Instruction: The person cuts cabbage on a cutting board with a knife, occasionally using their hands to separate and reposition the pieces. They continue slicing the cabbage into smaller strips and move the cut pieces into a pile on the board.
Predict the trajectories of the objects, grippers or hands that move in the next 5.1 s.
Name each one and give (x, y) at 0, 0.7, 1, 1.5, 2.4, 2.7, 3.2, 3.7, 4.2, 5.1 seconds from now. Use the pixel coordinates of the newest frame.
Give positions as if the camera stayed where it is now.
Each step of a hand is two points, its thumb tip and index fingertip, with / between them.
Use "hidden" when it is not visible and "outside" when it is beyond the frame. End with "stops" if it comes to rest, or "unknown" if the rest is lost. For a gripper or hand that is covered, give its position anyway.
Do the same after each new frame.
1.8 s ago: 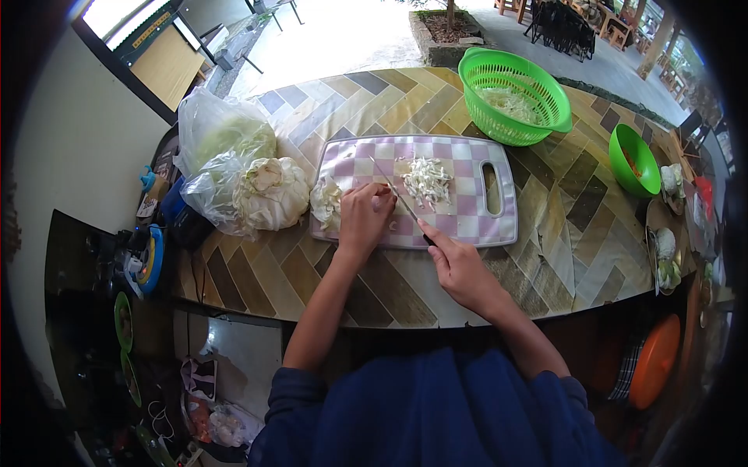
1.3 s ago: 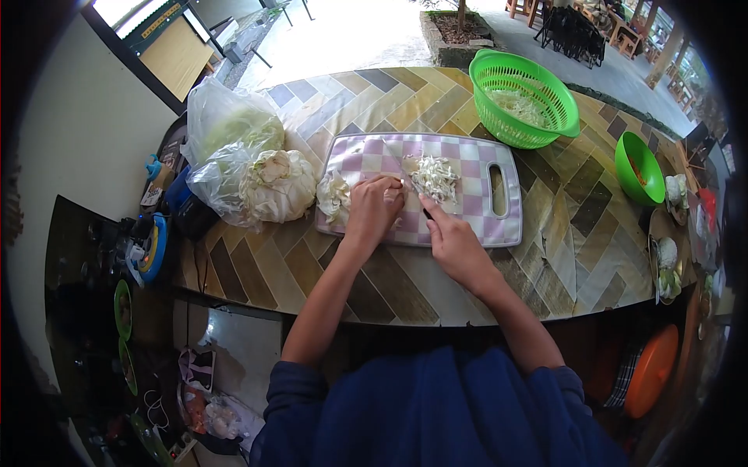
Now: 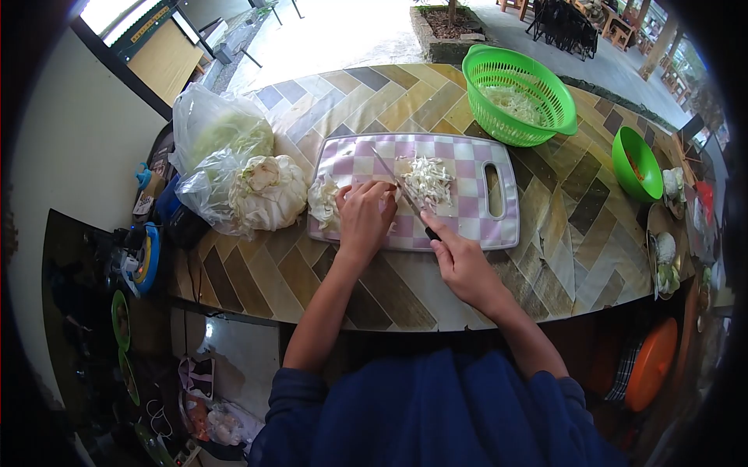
right hand: (434, 244)/(425, 212) (423, 235)/(415, 204) (430, 247)/(424, 214) (420, 254)/(414, 218) (425, 250)/(416, 217) (420, 238)/(412, 206) (424, 249)/(420, 216) (413, 238)/(408, 206) (425, 250)/(418, 216) (417, 234)/(409, 203)

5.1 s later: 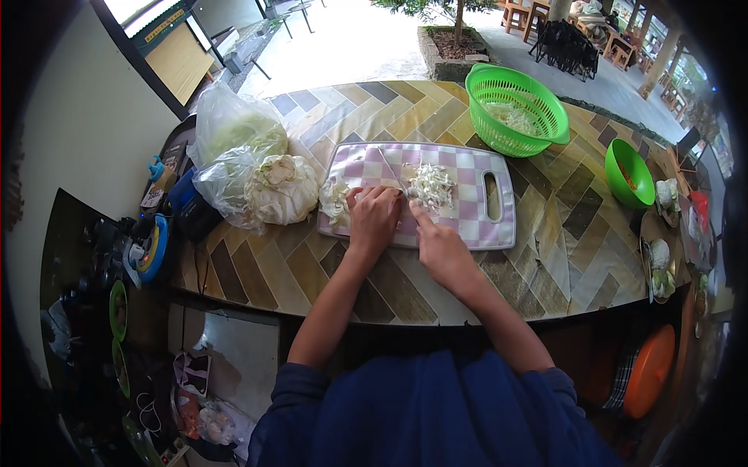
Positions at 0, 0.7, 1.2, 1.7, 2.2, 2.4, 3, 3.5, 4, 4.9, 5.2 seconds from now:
kitchen knife with black and tan handle: (409, 202) (417, 208) (419, 213) (408, 202) (420, 215) (417, 213) (423, 212) (411, 204) (418, 215) stops
right hand: (421, 232)/(414, 204) (428, 241)/(422, 213) (435, 242)/(427, 213) (422, 232)/(413, 205) (437, 244)/(429, 216) (434, 243)/(425, 216) (437, 241)/(431, 212) (421, 236)/(416, 209) (432, 248)/(425, 219) (434, 242)/(428, 212) (430, 246)/(423, 218)

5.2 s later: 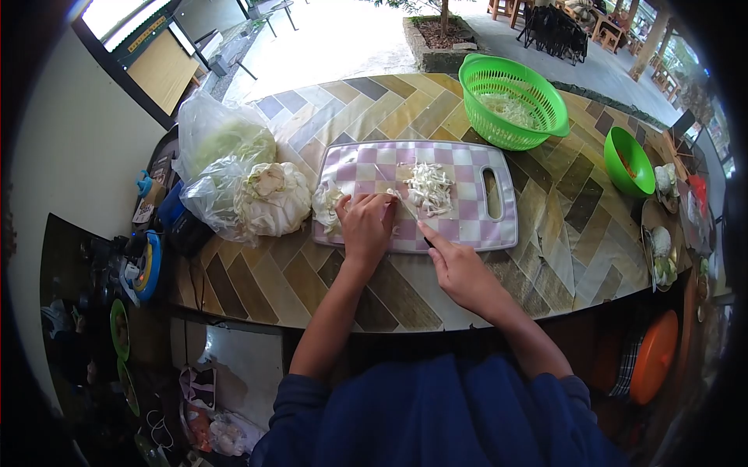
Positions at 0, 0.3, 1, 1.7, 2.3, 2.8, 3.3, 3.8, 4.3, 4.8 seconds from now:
kitchen knife with black and tan handle: (415, 217) (405, 206) (410, 224) (415, 221) (404, 215) (409, 220) (428, 226) (423, 210) stops
right hand: (431, 252)/(423, 222) (416, 239)/(410, 211) (424, 267)/(416, 231) (432, 254)/(425, 224) (416, 253)/(410, 219) (422, 255)/(414, 222) (448, 256)/(438, 230) (439, 233)/(430, 206) (441, 244)/(433, 215) (435, 243)/(427, 213)

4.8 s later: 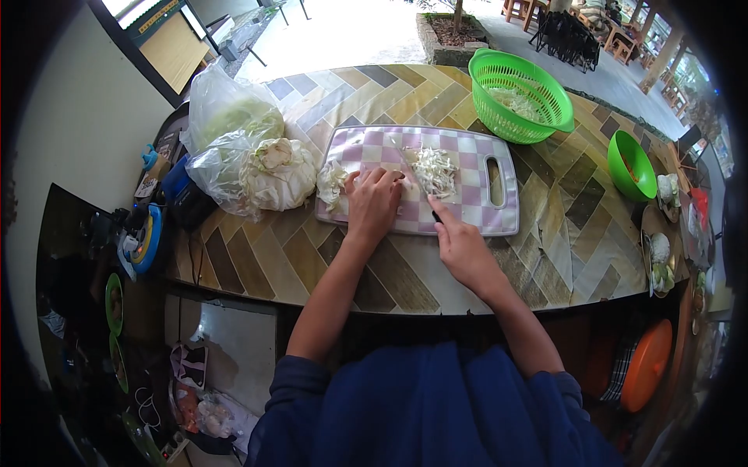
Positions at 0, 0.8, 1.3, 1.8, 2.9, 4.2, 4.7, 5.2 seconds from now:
kitchen knife with black and tan handle: (425, 196) (422, 197) (416, 198) (425, 198) (427, 202) (421, 204) (410, 186) (421, 205)
right hand: (437, 225)/(431, 195) (435, 226)/(429, 196) (424, 228)/(418, 201) (436, 226)/(431, 196) (438, 233)/(433, 203) (434, 237)/(428, 205) (419, 214)/(414, 187) (435, 240)/(430, 208)

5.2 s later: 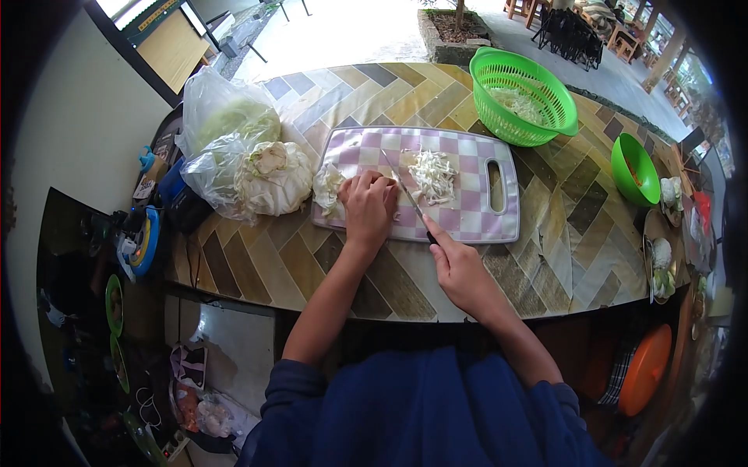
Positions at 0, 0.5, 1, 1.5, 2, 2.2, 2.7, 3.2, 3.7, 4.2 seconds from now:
kitchen knife with black and tan handle: (418, 211) (411, 205) (419, 200) (416, 214) (403, 194) (420, 208) (414, 211) (415, 203) (458, 186) (456, 210)
left hand: (398, 187)/(391, 185) (394, 188)/(390, 184) (397, 187)/(391, 188) (395, 188)/(388, 186) (394, 189)/(390, 188) (396, 188)/(390, 189) (394, 190)/(389, 189) (393, 189)/(389, 187) (421, 175)/(416, 172) (450, 198)/(429, 176)
right hand: (432, 248)/(427, 215) (422, 241)/(414, 209) (428, 232)/(424, 199) (429, 250)/(421, 215) (414, 231)/(408, 198) (429, 243)/(425, 209) (425, 249)/(418, 215) (429, 239)/(423, 206) (475, 218)/(470, 187) (469, 245)/(470, 212)

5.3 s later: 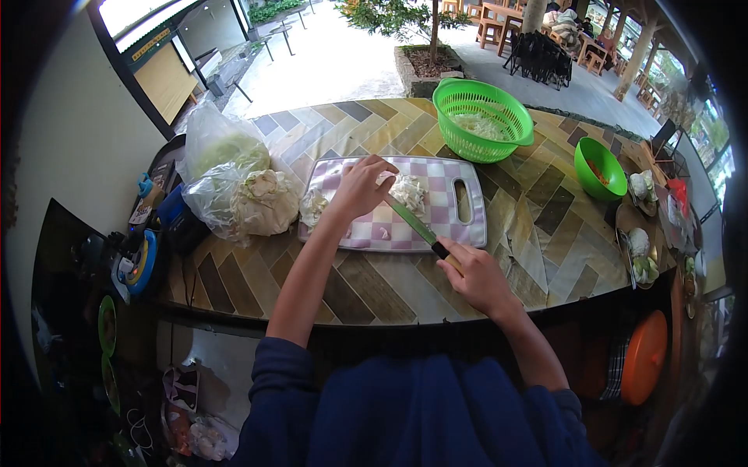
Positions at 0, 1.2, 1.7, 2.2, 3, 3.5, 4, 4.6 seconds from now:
kitchen knife with black and tan handle: (423, 231) (423, 225) (395, 213) (381, 219) (384, 223) (391, 226) (396, 216) hidden
pale cabbage leaf: (313, 209) (313, 209) (313, 209) (327, 206) (321, 211) (338, 212) (346, 196) (371, 201)
left hand: (393, 179)/(391, 175) (366, 192)/(371, 185) (310, 196)/(315, 189) (329, 210)/(328, 200) (309, 208)/(312, 202) (330, 209)/(331, 201) (349, 198)/(341, 194) (361, 200)/(361, 202)
right hand: (441, 263)/(441, 236) (443, 259)/(440, 238) (413, 239)/(409, 221) (399, 242)/(394, 223) (403, 247)/(398, 231) (407, 252)/(409, 231) (409, 236)/(409, 209) (382, 212)/(381, 209)

